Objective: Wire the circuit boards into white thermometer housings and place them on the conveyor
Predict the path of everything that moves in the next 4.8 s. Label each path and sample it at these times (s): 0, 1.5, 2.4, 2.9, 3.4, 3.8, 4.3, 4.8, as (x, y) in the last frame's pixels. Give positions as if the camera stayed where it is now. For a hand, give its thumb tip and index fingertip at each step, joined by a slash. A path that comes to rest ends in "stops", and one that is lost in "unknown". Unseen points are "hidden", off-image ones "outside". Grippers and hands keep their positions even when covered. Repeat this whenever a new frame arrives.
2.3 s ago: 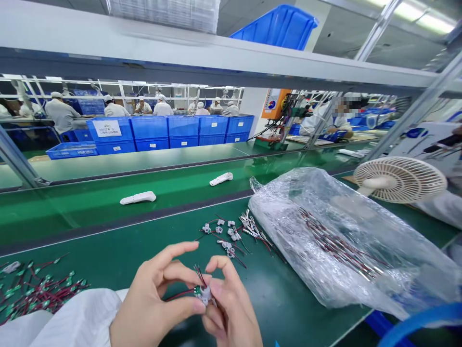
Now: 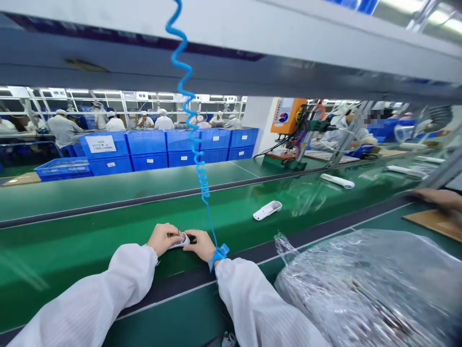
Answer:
white thermometer housing: (178, 242) (214, 231) (116, 305) hidden hidden (126, 284) (144, 248) (145, 255)
gray holder with wired circuit board: (182, 237) (218, 231) (152, 290) hidden hidden (140, 269) hidden hidden
left hand: (184, 233)/(182, 236) (218, 228)/(216, 226) (147, 275)/(155, 288) unknown
right hand: (182, 238)/(181, 234) (215, 230)/(214, 228) (151, 301)/(142, 285) unknown

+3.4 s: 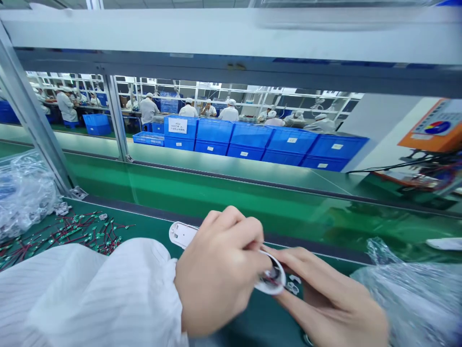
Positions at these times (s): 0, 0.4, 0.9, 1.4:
white thermometer housing: (231, 256) (230, 219) (221, 210) (232, 210)
gray holder with wired circuit board: (270, 276) (247, 213) hidden hidden
metal sensor probe with wires: hidden hidden (367, 335) (377, 342)
left hand: (259, 255)/(260, 275) (248, 211)/(245, 213) (237, 205)/(235, 206) (242, 203)/(240, 205)
right hand: (264, 274)/(260, 256) (262, 227)/(259, 212) outside/(358, 339) outside/(376, 346)

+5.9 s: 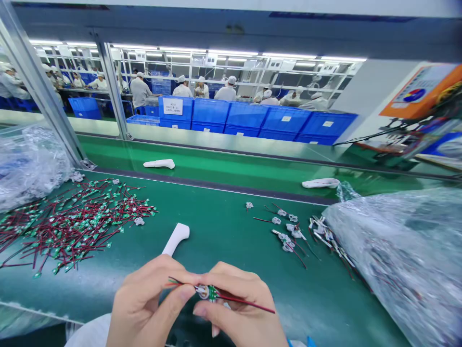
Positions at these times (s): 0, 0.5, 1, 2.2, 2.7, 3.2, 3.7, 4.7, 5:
white thermometer housing: (160, 164) (160, 164) (160, 164) (160, 164) (231, 152) (238, 150) (251, 151) (369, 154) (369, 154)
gray holder with wired circuit board: (205, 291) (200, 232) (196, 152) (222, 153) (227, 167) (235, 172) (245, 176) hidden hidden
metal sensor probe with wires: (195, 288) (190, 234) (192, 149) (218, 150) hidden hidden hidden hidden hidden
left hand: (192, 287)/(206, 279) (191, 233)/(203, 237) (195, 148)/(195, 155) (221, 153)/(223, 152) (228, 163)/(228, 166) (236, 171)/(235, 173) (247, 175)/(244, 176) (197, 224)/(197, 215) (171, 236)/(176, 230)
right hand: (190, 307)/(187, 285) (188, 244)/(184, 229) (219, 171)/(217, 165) (221, 155)/(217, 152) (227, 177)/(225, 166) (233, 178)/(230, 171) (242, 180)/(240, 174) (259, 209)/(254, 204) (251, 212)/(250, 211)

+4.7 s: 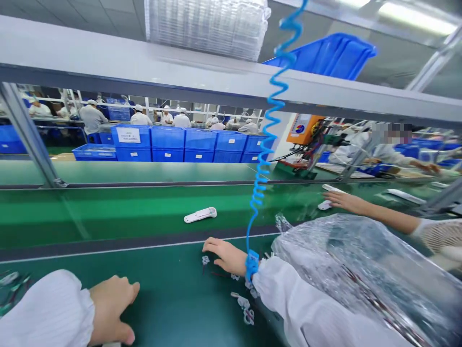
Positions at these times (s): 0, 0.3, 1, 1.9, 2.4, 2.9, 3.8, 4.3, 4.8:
gray holder with wired circuit board: hidden hidden (225, 281) (233, 279) (235, 294) outside outside outside outside
gray holder with wired circuit board: (206, 259) (204, 267) (191, 313) stops
metal sensor probe with wires: hidden hidden hidden hidden hidden hidden (262, 280) outside outside
left hand: (125, 329)/(129, 307) outside outside (239, 281)/(239, 276) (229, 293)/(229, 284) (194, 340)/(194, 320) outside outside outside
right hand: (207, 263)/(203, 256) (200, 269)/(199, 267) (256, 292)/(243, 284) (280, 298)/(275, 296) (267, 273)/(269, 270) (266, 263)/(269, 258) (258, 275)/(258, 273) outside outside

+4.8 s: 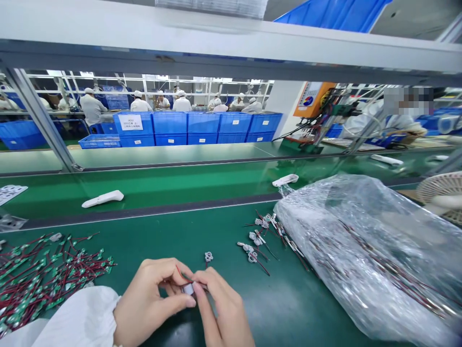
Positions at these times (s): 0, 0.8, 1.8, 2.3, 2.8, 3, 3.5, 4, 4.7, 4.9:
white thermometer housing: (103, 199) (103, 199) (103, 199) (103, 199) (103, 199) (103, 199) (103, 199) (103, 199) (206, 187) (215, 184)
gray holder with wired circuit board: (188, 289) (154, 281) (162, 296) (172, 297) (171, 302) (178, 297) (198, 252) (216, 221) (204, 186) (219, 181)
metal sensor probe with wires: (198, 283) (176, 283) (192, 323) (193, 306) (176, 294) (175, 289) (202, 258) (207, 233) hidden hidden
left hand: (193, 295)/(182, 296) (164, 280)/(146, 279) (173, 310)/(165, 287) (175, 297)/(178, 303) (167, 283)/(164, 308) (160, 281)/(162, 294) (195, 260)/(208, 260) (209, 235)/(217, 232) (202, 186)/(201, 191) (219, 180)/(217, 182)
right hand: (195, 284)/(185, 292) (190, 283)/(169, 291) (178, 299)/(180, 329) (185, 301)/(173, 279) (171, 300)/(168, 308) (174, 301)/(170, 292) (191, 272)/(193, 251) (210, 240)/(212, 224) (213, 185)/(211, 182) (215, 188)/(213, 187)

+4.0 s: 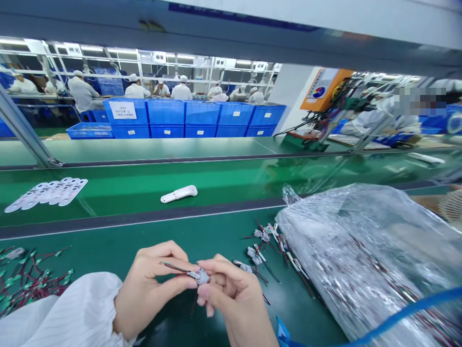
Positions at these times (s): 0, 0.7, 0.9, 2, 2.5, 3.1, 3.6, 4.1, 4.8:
white thermometer housing: (179, 194) (200, 190) (210, 187) (233, 183) (239, 179) (308, 212) stops
gray holder with wired circuit board: (201, 278) (195, 196) (214, 187) (231, 189) hidden hidden hidden hidden hidden
gray holder with wired circuit board: (196, 279) (196, 279) (196, 279) (196, 279) (196, 279) (196, 279) (200, 283) (196, 279) (190, 335)
metal sensor probe with wires: hidden hidden hidden hidden hidden hidden hidden (245, 312) (206, 337)
left hand: (195, 275)/(206, 273) (195, 190)/(193, 196) (215, 182)/(213, 184) (233, 187)/(233, 185) (229, 188)/(228, 188) (197, 248)/(204, 255) (205, 297)/(207, 277) (200, 290)/(201, 283) outside
right hand: (195, 285)/(200, 262) (208, 187)/(206, 183) (210, 190)/(208, 188) (226, 188)/(224, 187) unknown

